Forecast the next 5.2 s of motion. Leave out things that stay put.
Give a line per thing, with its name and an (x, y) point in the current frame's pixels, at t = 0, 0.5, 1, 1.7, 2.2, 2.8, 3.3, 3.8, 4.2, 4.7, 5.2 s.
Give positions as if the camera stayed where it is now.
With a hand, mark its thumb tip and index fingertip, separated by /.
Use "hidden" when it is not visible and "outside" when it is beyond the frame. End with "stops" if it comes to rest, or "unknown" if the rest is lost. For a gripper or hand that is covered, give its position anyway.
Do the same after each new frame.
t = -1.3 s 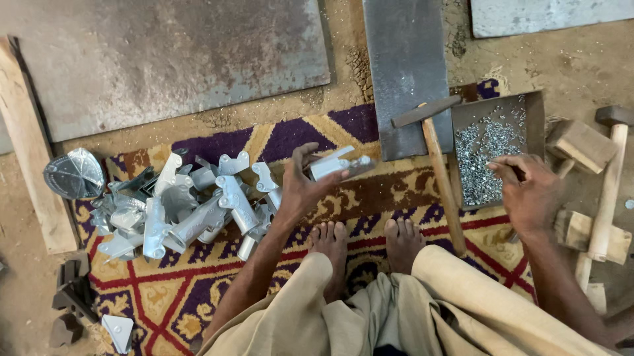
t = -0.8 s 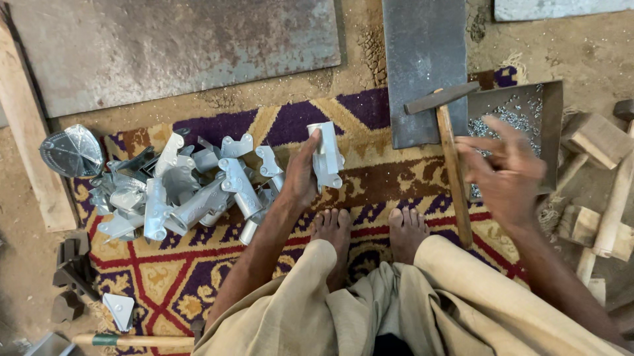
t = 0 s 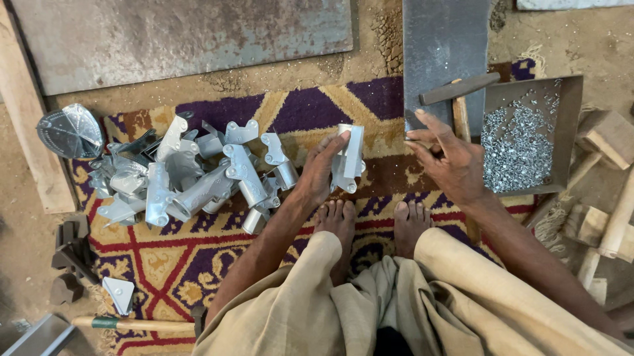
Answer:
folded silver metal bracket: (349, 157) (351, 158) (370, 165) (410, 204) (417, 216) (429, 203) (430, 199) (428, 192) (422, 192) (394, 173) (388, 148)
left hand: (344, 137)/(352, 141) (345, 137)/(353, 138) (386, 196)/(363, 119) (420, 194)/(423, 161) (420, 201)/(418, 178) (418, 193)/(427, 189) (427, 215)/(422, 183) (438, 217)/(419, 180) (431, 215)/(415, 181) (399, 186)/(391, 162) (397, 161)/(388, 138)
right hand: (409, 147)/(423, 114) (413, 145)/(432, 109) (412, 140)/(437, 102) (434, 175)/(422, 190) (453, 187)/(437, 205) (488, 137)/(447, 140) (515, 131)/(462, 146) (510, 132)/(456, 148) (487, 128)/(454, 144) (485, 142)/(496, 140) (451, 162)/(477, 147)

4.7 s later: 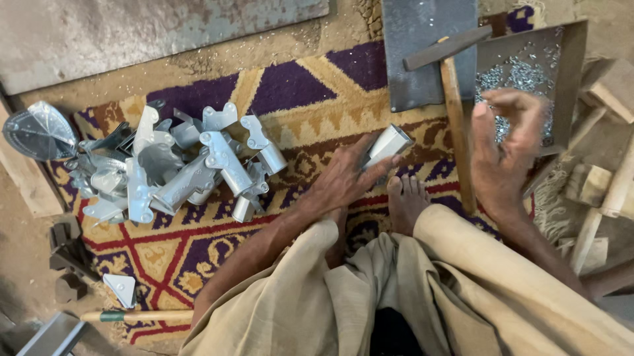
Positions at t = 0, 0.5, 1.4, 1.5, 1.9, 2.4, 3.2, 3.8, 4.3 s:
folded silver metal bracket: (386, 148) (379, 121) (389, 111) (389, 109) (391, 108) (389, 109) (388, 105) stops
slim-headed hammer with wooden handle: (454, 104) (454, 104) (448, 163) (433, 156) (452, 154) (435, 155) (447, 160) (507, 141) (580, 198)
left hand: (392, 161)/(383, 136) (389, 135)/(379, 110) (397, 126)/(386, 102) (397, 125)/(388, 98) (395, 125)/(388, 100) (395, 125)/(387, 94) (396, 124)/(388, 95) (398, 123)/(385, 93) (396, 123)/(387, 98)
right hand: (480, 108)/(492, 104) (446, 131)/(473, 112) (457, 166)/(464, 169) (455, 169)/(465, 171) (466, 162)/(471, 162) (458, 163)/(463, 169) (450, 154)/(461, 155) (499, 151)/(484, 161) (506, 171)/(486, 168)

